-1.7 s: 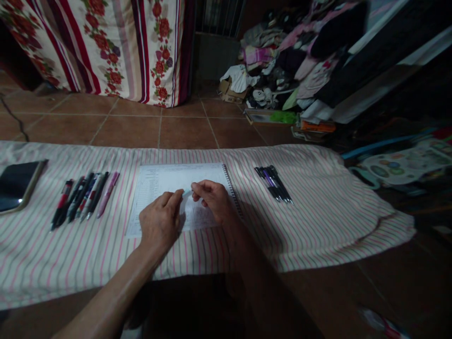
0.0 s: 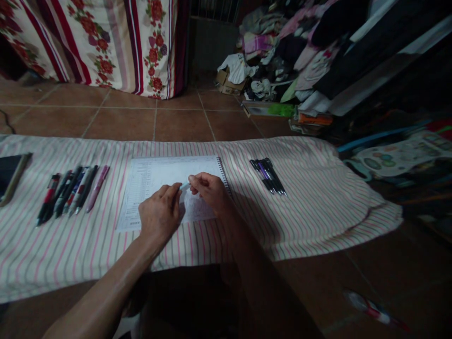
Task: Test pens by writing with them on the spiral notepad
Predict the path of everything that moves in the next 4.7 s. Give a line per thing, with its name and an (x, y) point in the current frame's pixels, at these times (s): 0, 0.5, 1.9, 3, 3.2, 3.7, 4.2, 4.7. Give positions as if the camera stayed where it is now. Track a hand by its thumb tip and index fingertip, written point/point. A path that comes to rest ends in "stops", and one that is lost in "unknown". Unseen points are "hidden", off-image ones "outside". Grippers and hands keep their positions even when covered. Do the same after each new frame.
right hand: (189, 176)/(191, 186) (190, 181)/(189, 182) (187, 179)/(188, 186) (191, 180)/(189, 180) (191, 179)/(187, 178) (192, 178)/(189, 177) (194, 177)/(191, 177) (197, 175)/(194, 177)

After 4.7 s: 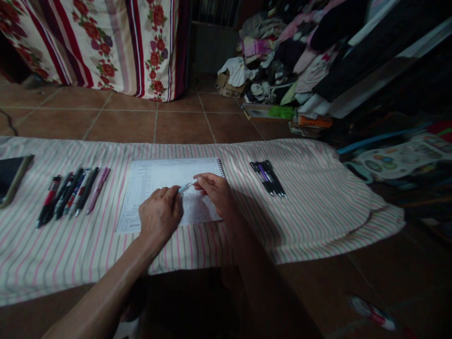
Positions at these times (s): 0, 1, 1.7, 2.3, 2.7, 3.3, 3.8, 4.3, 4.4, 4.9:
right hand: (197, 177)/(194, 179) (207, 179)/(202, 178) (210, 184)/(206, 180) (203, 187)/(201, 181) (198, 188)/(194, 182) (194, 188)/(191, 187) (198, 185)/(193, 185) stops

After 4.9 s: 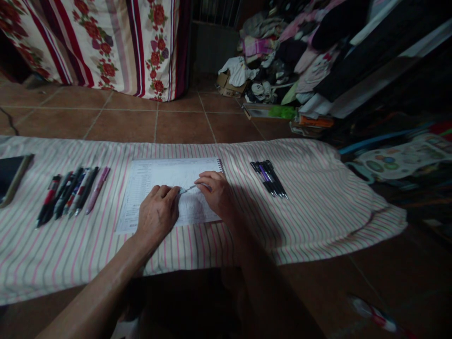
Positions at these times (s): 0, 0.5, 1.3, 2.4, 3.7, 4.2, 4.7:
light blue and green patterned pen: (180, 192) (180, 193) (177, 193) (175, 194) (170, 204) (159, 202) (168, 204)
thin white pen refill: (191, 187) (189, 189) (185, 189) (182, 191) (177, 201) (168, 196) (178, 198)
left hand: (177, 198)/(180, 188) (182, 199)/(183, 189) (179, 196)/(177, 195) (179, 198)/(174, 198) (170, 208)/(171, 204) (163, 207)/(163, 200) (174, 207)/(174, 200)
right hand: (198, 184)/(194, 184) (195, 186)/(191, 186) (192, 187)/(188, 187) (196, 187)/(190, 185) (221, 195)/(216, 196) (359, 251)/(346, 206) (373, 168)/(344, 153)

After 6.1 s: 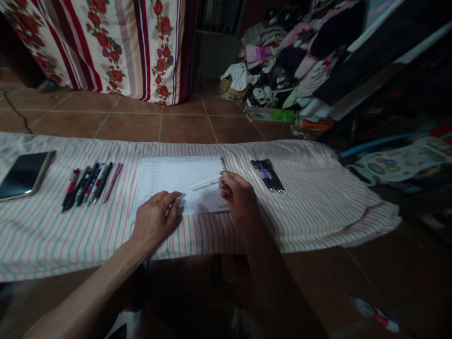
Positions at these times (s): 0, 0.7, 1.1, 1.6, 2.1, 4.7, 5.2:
light blue and green patterned pen: (177, 199) (181, 204) (184, 205) (185, 203) (188, 204) (189, 190) (190, 189)
thin white pen refill: (206, 182) (202, 185) (203, 187) (204, 196) (204, 197) hidden hidden
left hand: (177, 202)/(180, 196) (185, 207)/(184, 202) (186, 207)/(186, 203) (187, 206)/(189, 202) (192, 208)/(193, 204) unknown
right hand: (222, 173)/(221, 175) (216, 184)/(214, 186) (215, 185)/(212, 186) (214, 184)/(212, 187) (215, 187)/(211, 186) (204, 182)/(204, 184) (204, 182)/(205, 184)

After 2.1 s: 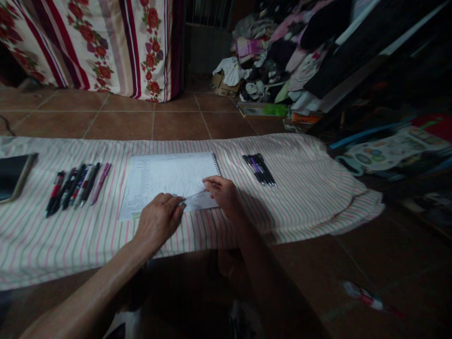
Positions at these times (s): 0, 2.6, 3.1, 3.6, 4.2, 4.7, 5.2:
light blue and green patterned pen: (179, 202) (179, 187) (180, 186) (181, 182) (179, 180) (171, 185) (160, 184)
right hand: (206, 183)/(202, 182) (194, 179)/(194, 180) (194, 179)/(195, 180) (198, 175)/(199, 176) (199, 174)/(200, 175) (189, 177)/(190, 178) (187, 181)/(184, 179)

